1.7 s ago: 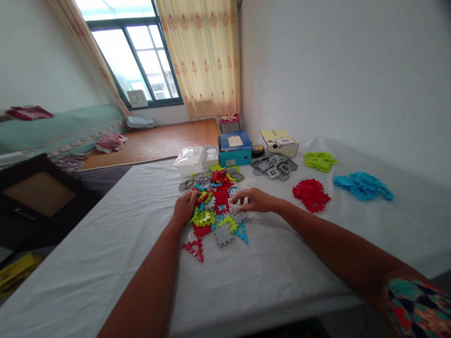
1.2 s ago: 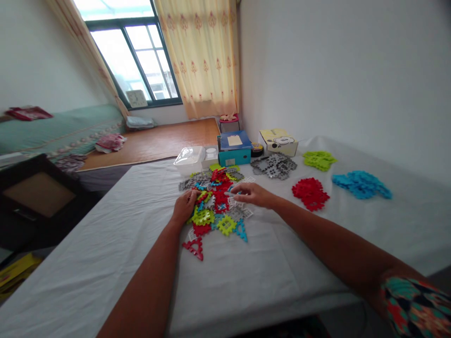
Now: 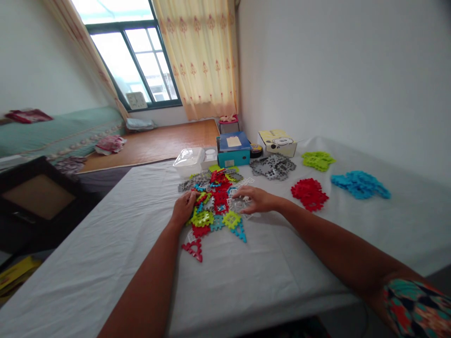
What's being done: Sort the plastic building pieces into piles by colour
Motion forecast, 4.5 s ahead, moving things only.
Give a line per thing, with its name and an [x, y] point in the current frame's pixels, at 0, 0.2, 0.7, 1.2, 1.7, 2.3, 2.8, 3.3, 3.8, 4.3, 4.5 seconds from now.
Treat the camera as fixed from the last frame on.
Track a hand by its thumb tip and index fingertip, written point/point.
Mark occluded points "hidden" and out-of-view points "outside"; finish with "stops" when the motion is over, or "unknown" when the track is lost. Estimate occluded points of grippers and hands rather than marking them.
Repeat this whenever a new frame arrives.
red frame piece: hidden hidden hidden hidden [228, 219] [242, 211] [273, 173] hidden hidden hidden hidden
right hand: [241, 214]/[232, 201] [242, 199]/[240, 191] [248, 186]/[246, 181] [231, 207]/[225, 204] [226, 213]/[224, 209] [240, 207]/[236, 203] [268, 179]/[265, 178] [252, 199]/[248, 193] [245, 190]/[241, 186] [248, 194]/[248, 184] [279, 198]/[279, 185]

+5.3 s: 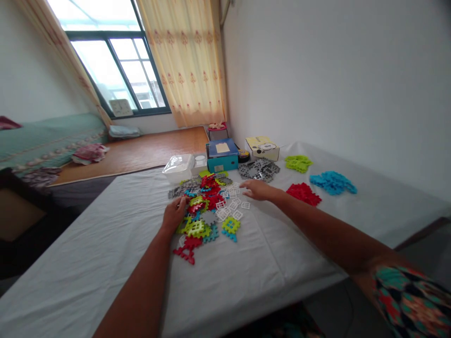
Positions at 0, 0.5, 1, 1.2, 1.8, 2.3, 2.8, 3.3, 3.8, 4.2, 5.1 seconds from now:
small white square piece: hidden hidden hidden hidden [244, 205] [257, 197] hidden hidden hidden hidden [258, 195]
left hand: [185, 199]/[189, 201] [183, 199]/[188, 200] [180, 198]/[186, 200] [178, 197]/[184, 199] [171, 197]/[176, 196] [174, 198]/[179, 197] [175, 198]/[180, 197] [176, 199]/[180, 197] stops
right hand: [247, 194]/[243, 188] [222, 206]/[216, 195] [214, 201]/[212, 193] [202, 191]/[203, 187] [233, 200]/[230, 196] [252, 195]/[254, 195] [236, 212]/[232, 208] [242, 197]/[242, 198] [239, 197]/[234, 191] [242, 201]/[240, 198] [230, 209]/[228, 205]

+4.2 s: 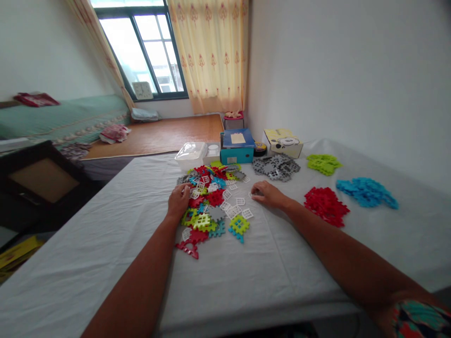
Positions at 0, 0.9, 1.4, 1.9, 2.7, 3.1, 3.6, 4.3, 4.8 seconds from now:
small white square piece: [240, 201] [242, 201] [245, 200] [260, 191] hidden hidden hidden hidden hidden
small white square piece: hidden hidden hidden hidden [237, 204] [241, 202] [259, 196] hidden hidden
small white square piece: [247, 214] [247, 214] [247, 214] [247, 214] [247, 214] [247, 214] [247, 214] [246, 208] [265, 188]
right hand: [254, 198]/[252, 194] [241, 205]/[239, 200] [245, 205]/[243, 199] [252, 195]/[250, 190] [251, 196]/[248, 194] [241, 203]/[239, 197] [254, 191]/[254, 192] [246, 210]/[242, 209] [262, 188]/[261, 188]

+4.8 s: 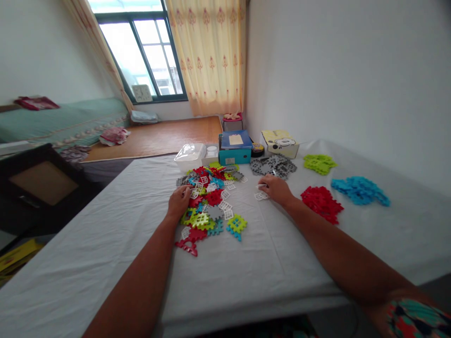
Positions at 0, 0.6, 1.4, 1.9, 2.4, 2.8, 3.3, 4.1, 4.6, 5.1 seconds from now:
small white square piece: hidden hidden [227, 215] [227, 215] [230, 212] [257, 192] hidden hidden hidden hidden
right hand: [259, 188]/[258, 188] [263, 188]/[264, 187] [242, 209]/[239, 205] [232, 223]/[227, 209] [231, 217]/[227, 213] [254, 189]/[252, 190] [228, 215]/[224, 214] [234, 216]/[231, 211] [239, 217]/[236, 212] [247, 195]/[243, 192]

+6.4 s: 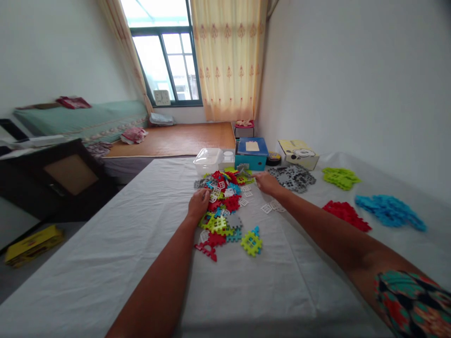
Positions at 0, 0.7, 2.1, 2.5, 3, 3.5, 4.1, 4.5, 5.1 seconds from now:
grey toothed piece: [250, 176] [251, 177] [253, 177] [263, 177] hidden hidden hidden hidden hidden
small white square piece: hidden hidden hidden hidden [250, 201] [250, 201] [250, 202] [265, 207] hidden
right hand: [257, 182]/[250, 178] [255, 199]/[251, 198] [252, 183]/[249, 178] [261, 179]/[258, 180] [259, 201]/[258, 199] [256, 200]/[252, 200] [254, 207]/[248, 203] [267, 193]/[262, 191] [247, 215]/[244, 211]

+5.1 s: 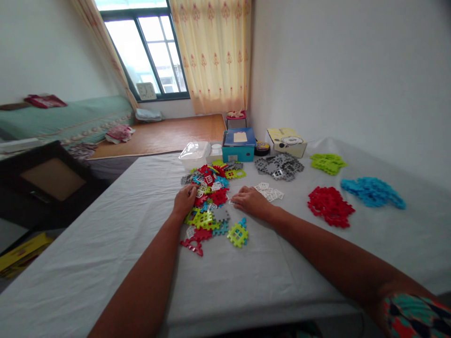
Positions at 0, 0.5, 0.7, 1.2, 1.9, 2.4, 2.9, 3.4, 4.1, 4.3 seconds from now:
small white square piece: [234, 202] [234, 202] [235, 204] [254, 199] hidden hidden hidden hidden hidden hidden
left hand: [195, 188]/[199, 188] [195, 189]/[199, 188] [195, 189]/[199, 188] [221, 204]/[225, 196] [220, 194]/[223, 197] [182, 183]/[187, 183] [184, 184]/[190, 185] [185, 185]/[190, 186] stops
right hand: [234, 208]/[232, 204] [256, 185]/[253, 182] [236, 208]/[233, 201] [256, 188]/[253, 186] [242, 195]/[239, 193] [237, 212]/[229, 207] [241, 202]/[240, 198] [249, 194]/[244, 191] [235, 206]/[231, 205] [231, 205]/[224, 200]

